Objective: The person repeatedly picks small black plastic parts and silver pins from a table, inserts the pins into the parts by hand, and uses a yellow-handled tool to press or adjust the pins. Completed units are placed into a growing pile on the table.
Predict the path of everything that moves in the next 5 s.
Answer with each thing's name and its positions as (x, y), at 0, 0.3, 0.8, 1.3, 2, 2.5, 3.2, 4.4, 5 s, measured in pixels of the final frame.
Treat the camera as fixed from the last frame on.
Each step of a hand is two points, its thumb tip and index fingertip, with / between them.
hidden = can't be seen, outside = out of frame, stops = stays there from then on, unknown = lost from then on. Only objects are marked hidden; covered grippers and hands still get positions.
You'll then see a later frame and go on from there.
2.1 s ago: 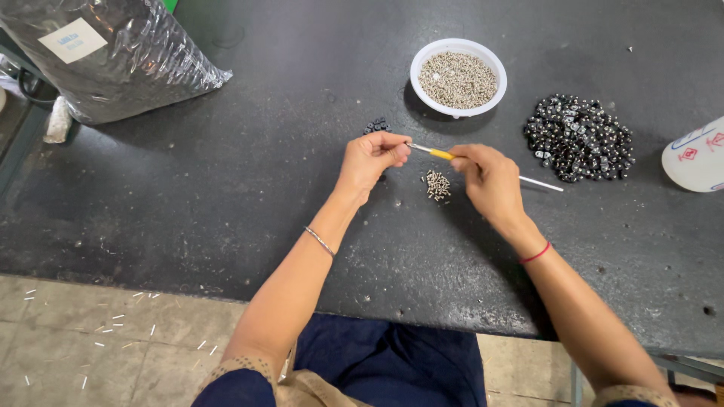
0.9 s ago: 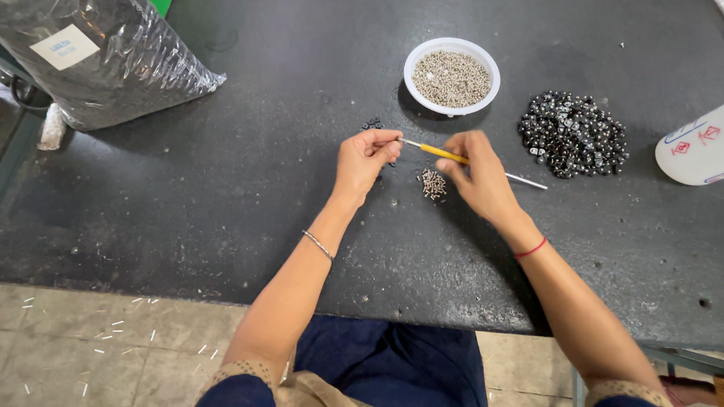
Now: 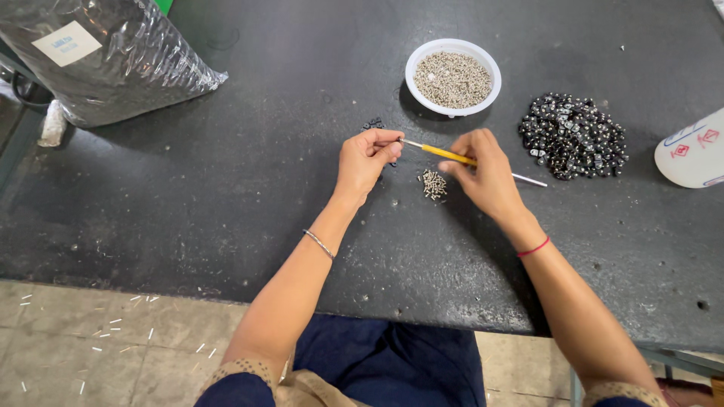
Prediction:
yellow-handled metal tool: (474, 163) (477, 164) (476, 162) (474, 163) (499, 172) (495, 176) stops
left hand: (398, 146)/(401, 136) (400, 148)/(402, 138) (400, 148)/(402, 140) (399, 146)/(400, 138) (404, 155)/(407, 139) (401, 142)/(382, 107) (369, 136)/(369, 128) (411, 160)/(413, 148) (423, 168)/(420, 164)
right hand: (448, 161)/(458, 153) (455, 154)/(457, 155) (453, 156)/(459, 158) (448, 160)/(457, 155) (462, 152)/(468, 141) (539, 124)/(536, 120) (583, 132)/(579, 117) (441, 174)/(438, 166) (434, 168)/(436, 162)

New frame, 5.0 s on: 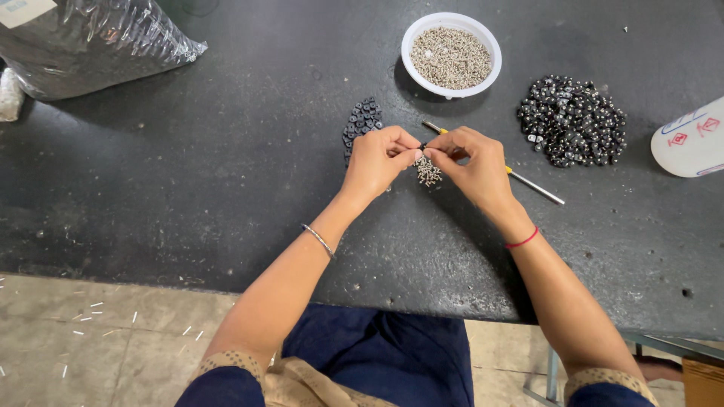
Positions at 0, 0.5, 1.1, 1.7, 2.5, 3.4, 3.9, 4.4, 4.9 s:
small black plastic part: (422, 147) (429, 147) (435, 146) (439, 151) (420, 121) (435, 140) (435, 145) (436, 150) hidden
left hand: (419, 152)/(415, 147) (423, 152)/(420, 151) (428, 151)/(427, 146) (434, 155)/(436, 147) (414, 130)/(412, 121) (430, 148)/(426, 144) (431, 151)/(428, 147) (434, 154)/(430, 152) (364, 101)/(365, 89)
right hand: (430, 152)/(433, 146) (437, 152)/(433, 141) (439, 148)/(439, 139) (444, 144)/(450, 139) (445, 146)/(444, 141) (443, 142)/(446, 136) (442, 146)/(440, 136) (442, 147)/(443, 147) (541, 105)/(540, 100)

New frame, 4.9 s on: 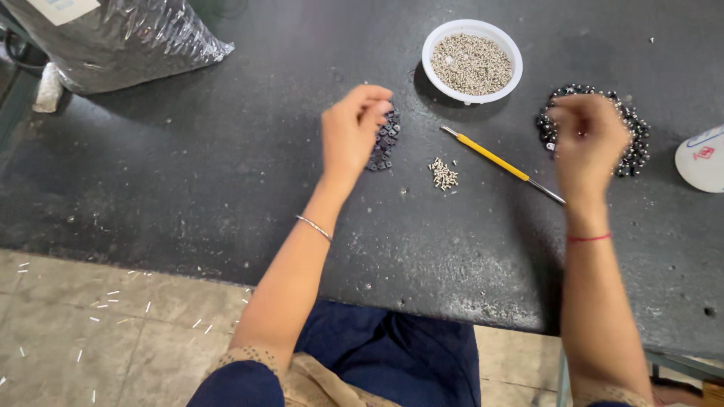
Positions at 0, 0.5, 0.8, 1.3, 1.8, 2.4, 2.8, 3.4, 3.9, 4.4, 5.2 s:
small black plastic part: hidden hidden hidden (429, 137) (446, 142) (449, 150) (452, 154) (434, 128) (429, 129) (447, 145) (451, 155)
left hand: (384, 104)/(385, 92) (395, 132)/(392, 125) (400, 134)/(397, 132) (427, 140)/(430, 132) (440, 151)/(437, 144) (444, 155)/(444, 149) (445, 156)/(446, 150) (428, 126)/(425, 124) (429, 137)/(436, 123) (441, 154)/(438, 147) (446, 161)/(444, 157)
right hand: (562, 113)/(561, 108) (506, 129)/(503, 122) (465, 159)/(461, 148) (461, 154)/(461, 147) (459, 146)/(460, 142) (456, 150)/(457, 141) (460, 151)/(459, 149) (455, 167)/(450, 154) (449, 168)/(447, 161) (454, 151)/(458, 145) (458, 155)/(455, 149)

